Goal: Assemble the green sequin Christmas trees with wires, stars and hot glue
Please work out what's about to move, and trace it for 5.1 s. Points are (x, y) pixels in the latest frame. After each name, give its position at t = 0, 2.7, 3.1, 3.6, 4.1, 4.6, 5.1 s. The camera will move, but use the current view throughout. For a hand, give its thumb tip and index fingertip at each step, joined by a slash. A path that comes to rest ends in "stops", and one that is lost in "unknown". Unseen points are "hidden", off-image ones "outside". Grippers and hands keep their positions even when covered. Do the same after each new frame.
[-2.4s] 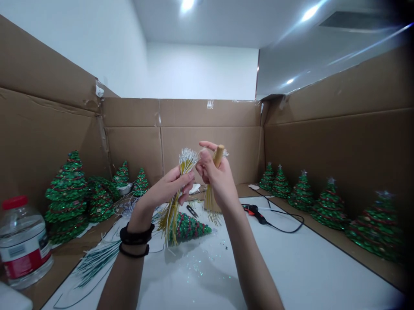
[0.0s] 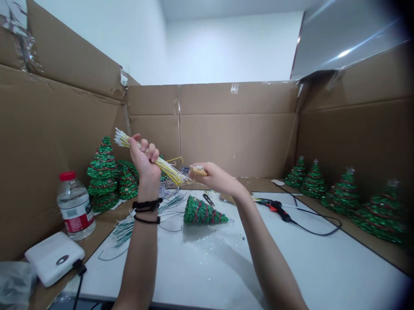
large bundle of gold wires with white tips: (154, 159) (149, 209) stops
small bunch of gold wires: (190, 175) (248, 180) (234, 181) (223, 220) (224, 241) (220, 242) (220, 242)
wooden-handled craft tool: (199, 171) hidden (257, 146) (272, 160) (246, 231) (238, 216) (243, 209)
left hand: (130, 136)/(139, 138) (235, 180)/(225, 190) (244, 169)/(252, 178) (222, 216)/(218, 225) (217, 235)/(213, 244) (218, 227)/(217, 231) (214, 222)/(216, 229)
right hand: (192, 175)/(193, 182) (253, 136)/(253, 143) (249, 132)/(242, 145) (254, 161)/(251, 166) (245, 246)/(246, 248) (234, 223)/(242, 227) (234, 211)/(238, 220)

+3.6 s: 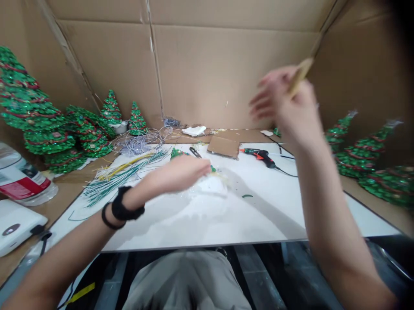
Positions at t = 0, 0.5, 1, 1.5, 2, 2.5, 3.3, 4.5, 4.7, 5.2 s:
small bunch of gold wires: (211, 174) (210, 192) (206, 197) stops
wooden-handled craft tool: (299, 77) (232, 180) (226, 167) (231, 159) (229, 157) (230, 156) (227, 158) (261, 139) (284, 137) (274, 137)
single gold wire: hidden hidden hidden (207, 173) (209, 172) (211, 169) (204, 182) (224, 159) (236, 150) (239, 156)
left hand: (208, 169)/(203, 178) (202, 186)/(197, 194) (203, 180)/(202, 183) (199, 175)/(201, 181) (200, 175)/(203, 182) (216, 168)/(215, 177) (214, 175)/(214, 182) (213, 168)/(211, 177) (202, 159)/(203, 167) (230, 158)/(233, 162)
right hand: (266, 85)/(258, 97) (230, 194)/(230, 194) (221, 174)/(229, 177) (222, 162)/(224, 171) (221, 159)/(225, 168) (220, 156)/(222, 166) (218, 163)/(221, 169) (248, 140)/(245, 142) (267, 134)/(265, 132) (256, 139)/(256, 136)

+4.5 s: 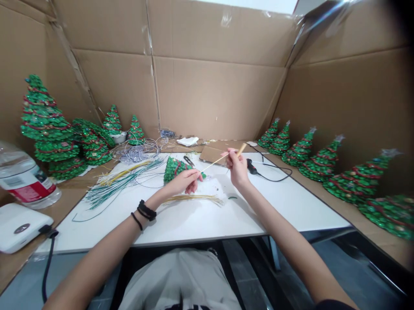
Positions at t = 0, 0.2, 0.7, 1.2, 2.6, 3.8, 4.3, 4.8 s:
wooden-handled craft tool: (241, 150) (258, 148) (250, 148) (254, 148) (212, 169) (202, 167) (206, 165) (201, 172)
single gold wire: (212, 165) (222, 158) (224, 163) (223, 164) (205, 172) hidden hidden hidden
left hand: (203, 173)/(201, 181) (194, 165)/(195, 173) (217, 165)/(220, 168) (213, 174)/(216, 172) (203, 171)/(202, 176) (176, 165)/(168, 171) (175, 171)/(172, 174) (185, 175)/(184, 170)
right hand: (231, 151)/(229, 152) (245, 146)/(245, 144) (237, 149)/(237, 147) (240, 149)/(240, 145) (210, 168)/(209, 174) (201, 169)/(197, 169) (203, 165)/(200, 166) (197, 174)/(194, 173)

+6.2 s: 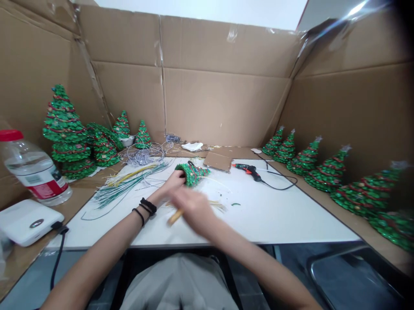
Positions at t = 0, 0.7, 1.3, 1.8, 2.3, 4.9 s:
wooden-handled craft tool: (175, 217) hidden hidden (162, 229) (216, 178) (203, 177)

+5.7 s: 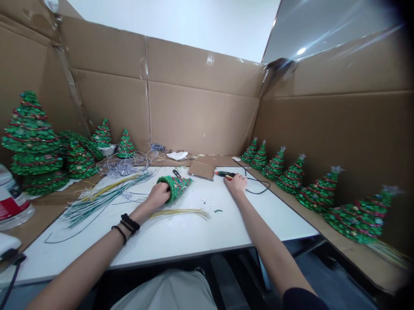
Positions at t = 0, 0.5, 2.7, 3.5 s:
wooden-handled craft tool: (228, 178) (226, 177) (207, 181) (232, 177)
hot glue gun: (229, 176) (226, 170) (195, 173) (230, 175)
left hand: (169, 191)/(172, 194) (173, 191)/(180, 188) (172, 191)/(176, 190) (171, 192)/(177, 189)
right hand: (227, 178)/(234, 177) (226, 175)/(231, 172) (201, 176)/(199, 170) (230, 178)/(235, 178)

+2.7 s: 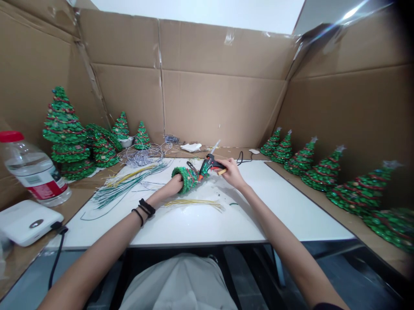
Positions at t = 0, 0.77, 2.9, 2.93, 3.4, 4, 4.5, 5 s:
wooden-handled craft tool: (222, 172) (249, 169) (205, 182) stops
hot glue gun: (210, 164) (247, 168) stops
right hand: (216, 168)/(213, 161) (246, 171)/(252, 171) (196, 180)/(192, 173) stops

